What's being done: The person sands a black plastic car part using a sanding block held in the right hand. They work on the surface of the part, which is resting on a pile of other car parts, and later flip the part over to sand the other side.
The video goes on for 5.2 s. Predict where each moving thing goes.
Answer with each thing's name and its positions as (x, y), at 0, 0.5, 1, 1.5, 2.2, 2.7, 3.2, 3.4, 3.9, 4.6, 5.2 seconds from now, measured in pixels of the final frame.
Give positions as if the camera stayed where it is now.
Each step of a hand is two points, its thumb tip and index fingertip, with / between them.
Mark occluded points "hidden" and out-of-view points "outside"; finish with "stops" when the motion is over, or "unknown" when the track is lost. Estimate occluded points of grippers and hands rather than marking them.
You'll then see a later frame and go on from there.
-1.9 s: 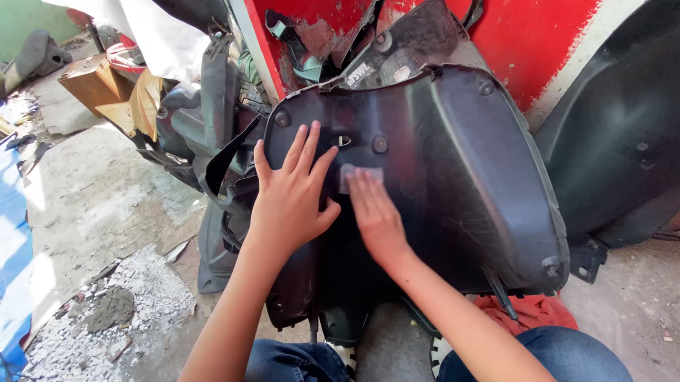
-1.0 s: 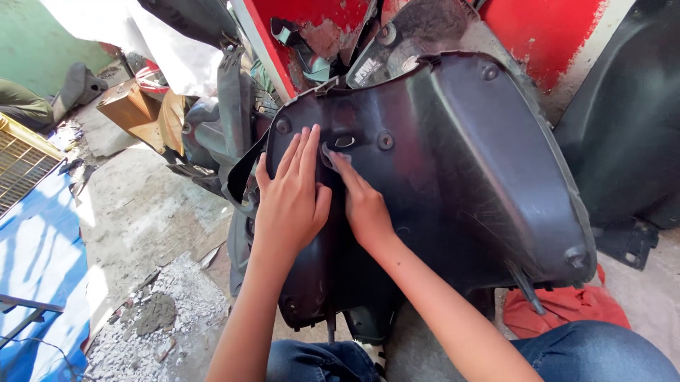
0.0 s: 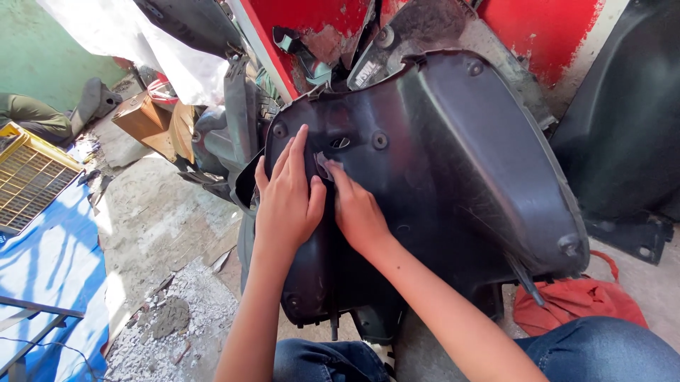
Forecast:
small grey sanding block: (326, 166) (335, 168) (363, 165) (334, 186) (327, 175) (320, 174) (326, 183) (328, 186) (325, 180) (329, 177) (327, 163)
left hand: (316, 180)/(298, 127) (316, 191)/(305, 129) (327, 217)/(303, 166) (322, 233)/(296, 194) (313, 226)/(284, 195) (318, 210)/(278, 182) (270, 134)/(254, 146) (305, 149)/(268, 111) (316, 168)/(322, 143) (310, 160)/(314, 135) (308, 156)/(304, 123)
right hand: (342, 192)/(333, 162) (348, 195)/(336, 163) (380, 179)/(372, 154) (334, 207)/(331, 181) (330, 191)/(323, 164) (323, 194)/(319, 166) (322, 203)/(322, 180) (322, 207)/(321, 182) (318, 199)/(319, 170) (324, 193)/(323, 167) (321, 179)/(320, 154)

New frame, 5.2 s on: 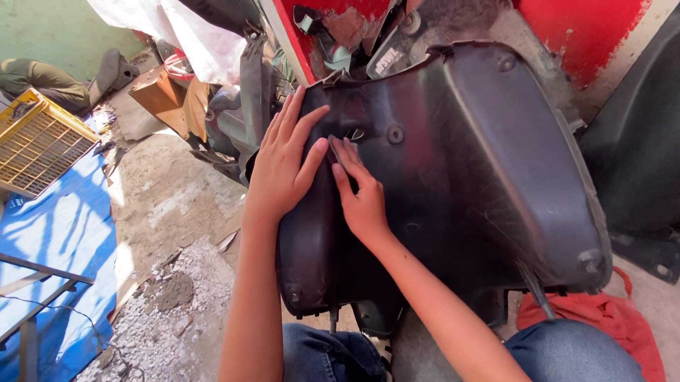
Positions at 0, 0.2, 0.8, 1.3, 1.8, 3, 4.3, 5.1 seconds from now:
small grey sanding block: (342, 150) (338, 160) (332, 194) (345, 194) (339, 199) (343, 217) (352, 205) (342, 224)
left hand: (324, 140)/(322, 107) (329, 144)/(329, 112) (316, 145)/(328, 113) (319, 150)/(327, 111) (314, 150)/(312, 104) (318, 152)/(314, 103) (324, 159)/(322, 106) (325, 158)/(323, 107)
right hand: (335, 166)/(335, 140) (329, 184)/(327, 153) (328, 222)/(326, 195) (338, 212)/(337, 187) (332, 227)/(334, 201) (333, 245)/(335, 219) (343, 226)/(344, 201) (335, 255)/(335, 228)

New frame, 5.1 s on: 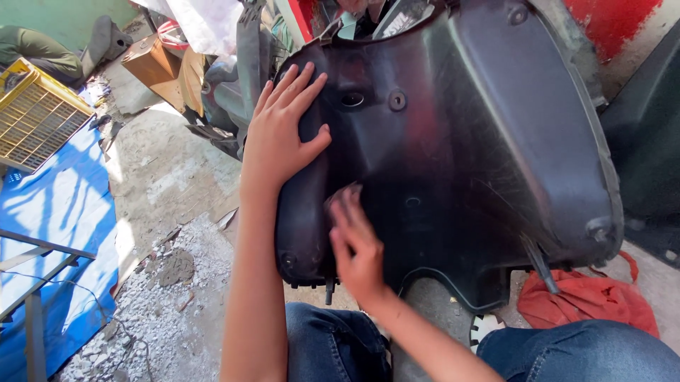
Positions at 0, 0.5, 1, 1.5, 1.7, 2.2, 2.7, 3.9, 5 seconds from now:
small grey sanding block: (343, 198) (324, 240) (340, 231) (328, 244) (354, 207) (333, 200) (366, 169) (344, 158) (351, 124)
left hand: (326, 128)/(324, 72) (323, 128)/(322, 74) (322, 127)/(321, 72) (323, 125)/(322, 71) (324, 126)/(322, 71) (323, 128)/(322, 71) (319, 125)/(316, 72) (327, 124)/(322, 73) (311, 111)/(323, 77)
right hand: (336, 229)/(336, 202) (323, 269)/(321, 248) (335, 257)/(336, 232) (325, 271)/(323, 252) (345, 231)/(346, 205) (333, 219)/(331, 195) (352, 196)/(350, 170) (354, 183)/(348, 150) (357, 149)/(344, 116)

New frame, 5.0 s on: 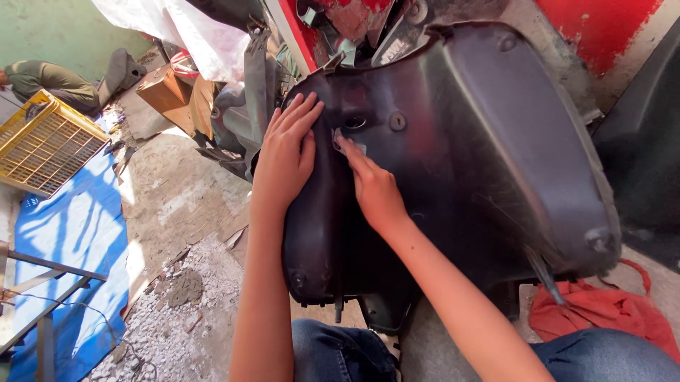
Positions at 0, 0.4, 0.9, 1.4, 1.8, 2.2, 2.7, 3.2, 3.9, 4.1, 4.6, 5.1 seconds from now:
small grey sanding block: (347, 144) (349, 145) (373, 141) (386, 154) (384, 163) (381, 170) (391, 165) (386, 167) (394, 163) (378, 182) (374, 181) (381, 177)
left hand: (309, 133)/(320, 102) (311, 132)/(321, 102) (315, 132)/(324, 102) (329, 148)/(323, 100) stops
right hand: (353, 167)/(340, 137) (360, 168)/(342, 135) (375, 162)/(367, 136) (387, 180)/(374, 155) (389, 185)/(376, 159) (390, 196)/(373, 170) (395, 188)/(384, 162) (388, 192)/(380, 166) (392, 194)/(379, 166) (385, 204)/(373, 175) (380, 202)/(369, 172) (384, 205)/(370, 175)

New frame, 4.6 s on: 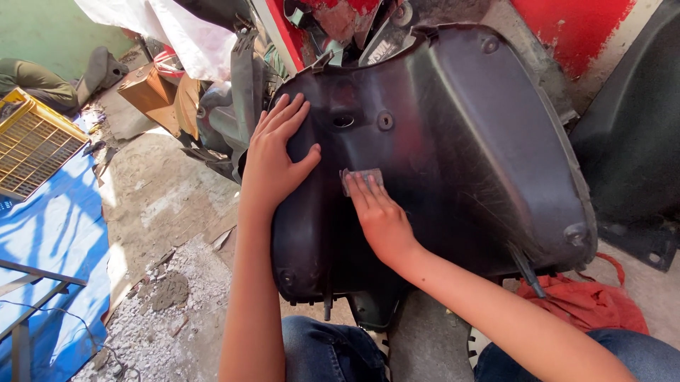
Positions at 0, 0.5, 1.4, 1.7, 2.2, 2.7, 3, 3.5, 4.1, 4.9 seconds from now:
small grey sanding block: (361, 181) (367, 178) (348, 164) (362, 147) (364, 156) (381, 156) (390, 148) (396, 151) (436, 119) (414, 143)
large glossy black plastic panel: (418, 181) (416, 181) (421, 183) (422, 184) (420, 182) (428, 178) (431, 175) (423, 184) (420, 180) (418, 181)
left hand: (316, 149)/(308, 101) (315, 148)/(306, 103) (319, 149)/(311, 101) (321, 150)/(314, 103) (318, 149)/(311, 102) (328, 142)/(319, 94) (340, 128)/(327, 80) (348, 144)/(325, 84) (353, 149)/(335, 87) (352, 154)/(346, 89)
right hand: (367, 202)/(355, 172) (371, 205)/(357, 176) (360, 190)/(341, 155) (362, 170)/(351, 141) (363, 179)/(352, 152) (382, 181)/(369, 155) (396, 174)/(379, 145) (405, 173)/(389, 145) (431, 150)/(420, 119) (417, 165)/(406, 134)

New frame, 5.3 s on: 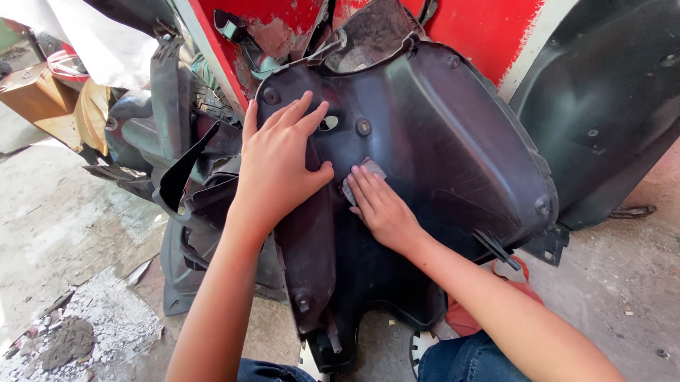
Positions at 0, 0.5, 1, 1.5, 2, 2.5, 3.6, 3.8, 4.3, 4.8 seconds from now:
small grey sanding block: (363, 180) (391, 151) (416, 125) (410, 134) (402, 147) (381, 170) (407, 137) (371, 166) (402, 143) (426, 129)
left hand: (329, 167)/(323, 102) (329, 171)/(325, 105) (333, 180)/(327, 105) (338, 180)/(341, 105) (334, 179)/(337, 105) (329, 176)/(332, 105) (337, 179)/(348, 113) (333, 177)/(343, 113) (329, 180)/(342, 120) (333, 175)/(343, 112)
right hand: (355, 208)/(353, 175) (377, 177)/(371, 151) (394, 157)/(392, 130) (398, 160)/(389, 133) (387, 171)/(389, 140) (370, 194)/(367, 167) (394, 165)/(389, 141) (364, 197)/(355, 172) (389, 183)/(379, 154) (401, 164)/(397, 137)

